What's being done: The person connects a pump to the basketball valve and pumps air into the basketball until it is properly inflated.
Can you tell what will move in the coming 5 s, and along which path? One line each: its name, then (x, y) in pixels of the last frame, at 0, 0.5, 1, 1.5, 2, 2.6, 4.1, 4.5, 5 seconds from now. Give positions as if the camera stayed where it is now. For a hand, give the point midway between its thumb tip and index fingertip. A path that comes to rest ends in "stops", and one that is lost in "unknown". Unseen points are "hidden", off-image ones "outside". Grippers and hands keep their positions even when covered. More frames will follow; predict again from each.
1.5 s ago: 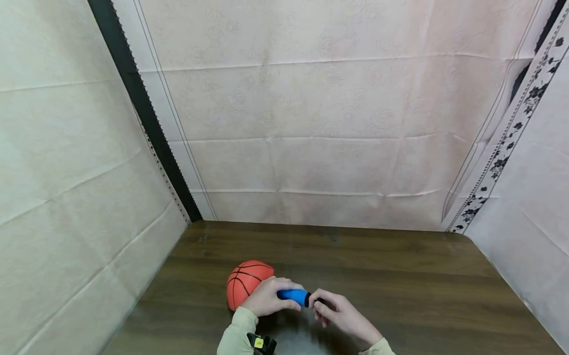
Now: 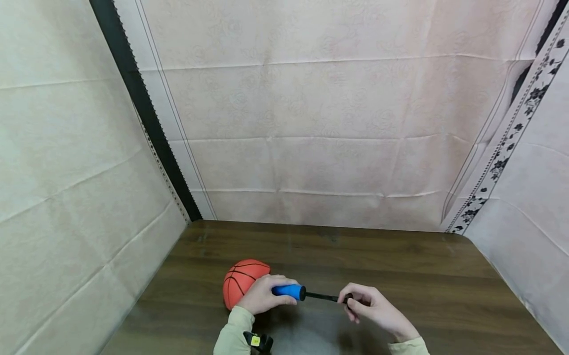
left hand: (296, 292) (300, 297) (296, 294) (295, 292) (299, 294) (304, 303) (297, 298) stops
right hand: (341, 303) (307, 300) (319, 299) (343, 300) (331, 302) (313, 309) (350, 319) (325, 323) (307, 308)

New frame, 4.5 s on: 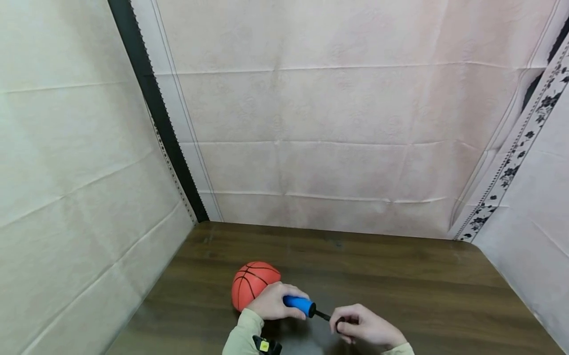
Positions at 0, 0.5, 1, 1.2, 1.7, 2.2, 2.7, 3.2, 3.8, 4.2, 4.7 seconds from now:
right hand: (333, 326) (314, 312) (339, 319) (354, 323) (351, 321) (312, 304) (330, 312) (338, 315) (318, 316) (325, 320) (337, 313)

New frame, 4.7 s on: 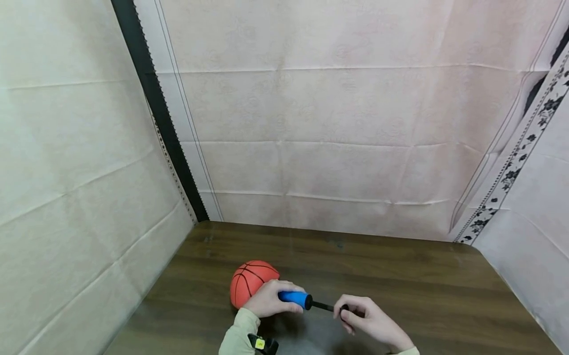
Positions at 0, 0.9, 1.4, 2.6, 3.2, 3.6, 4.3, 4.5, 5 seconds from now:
right hand: (336, 315) (317, 315) (350, 330) (323, 306) (342, 299) (318, 298) (347, 305) (331, 297) (316, 303)

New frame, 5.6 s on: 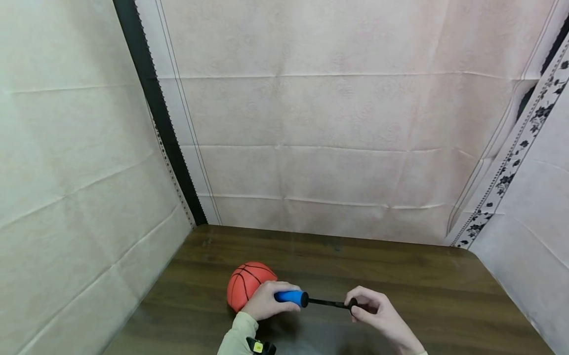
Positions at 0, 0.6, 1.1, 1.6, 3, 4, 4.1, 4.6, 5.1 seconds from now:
left hand: (299, 297) (305, 302) (302, 301) (299, 298) (304, 307) stops
right hand: (347, 307) (315, 304) (321, 303) (347, 301) (312, 310) (351, 306) (346, 307) (315, 306) (322, 309)

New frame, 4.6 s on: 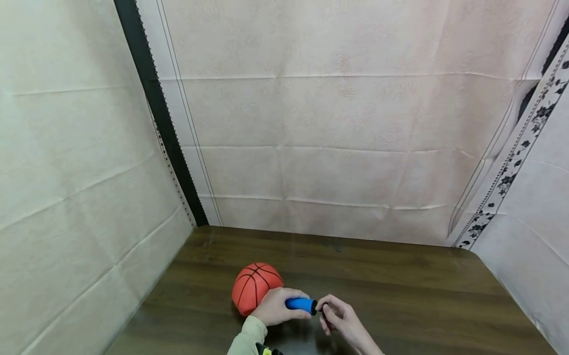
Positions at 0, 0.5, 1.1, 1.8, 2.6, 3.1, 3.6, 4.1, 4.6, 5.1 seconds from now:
right hand: (317, 307) (324, 310) (341, 312) (314, 311) (317, 323) (352, 320) (328, 306) (321, 314) (348, 309) (330, 306)

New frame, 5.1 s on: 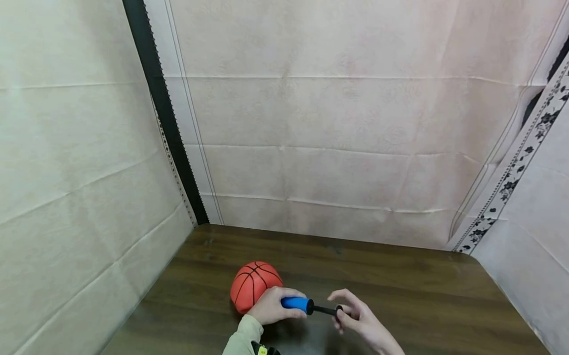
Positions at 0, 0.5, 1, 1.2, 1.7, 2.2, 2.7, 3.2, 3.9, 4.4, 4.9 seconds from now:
right hand: (330, 307) (317, 318) (350, 317) (354, 320) (336, 315) (315, 314) (348, 310) (333, 307) (340, 302) (326, 303) (321, 309)

